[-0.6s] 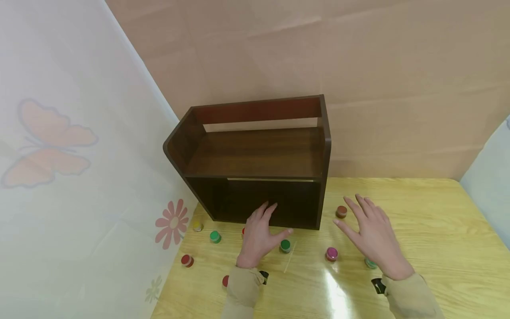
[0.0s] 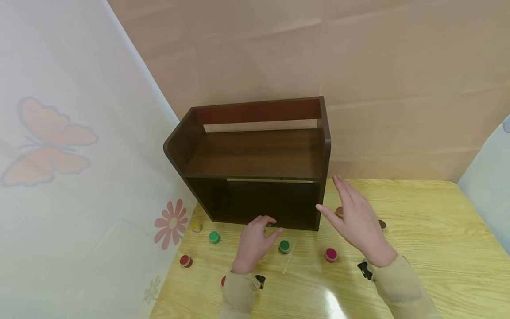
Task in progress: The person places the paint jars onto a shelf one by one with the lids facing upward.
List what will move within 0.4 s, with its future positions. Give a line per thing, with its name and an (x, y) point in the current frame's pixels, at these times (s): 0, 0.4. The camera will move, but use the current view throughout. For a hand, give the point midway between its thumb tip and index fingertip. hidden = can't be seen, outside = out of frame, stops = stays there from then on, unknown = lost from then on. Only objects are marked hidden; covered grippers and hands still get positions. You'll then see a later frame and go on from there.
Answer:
left hand: (283, 229) (270, 230)
right hand: (332, 194) (325, 181)

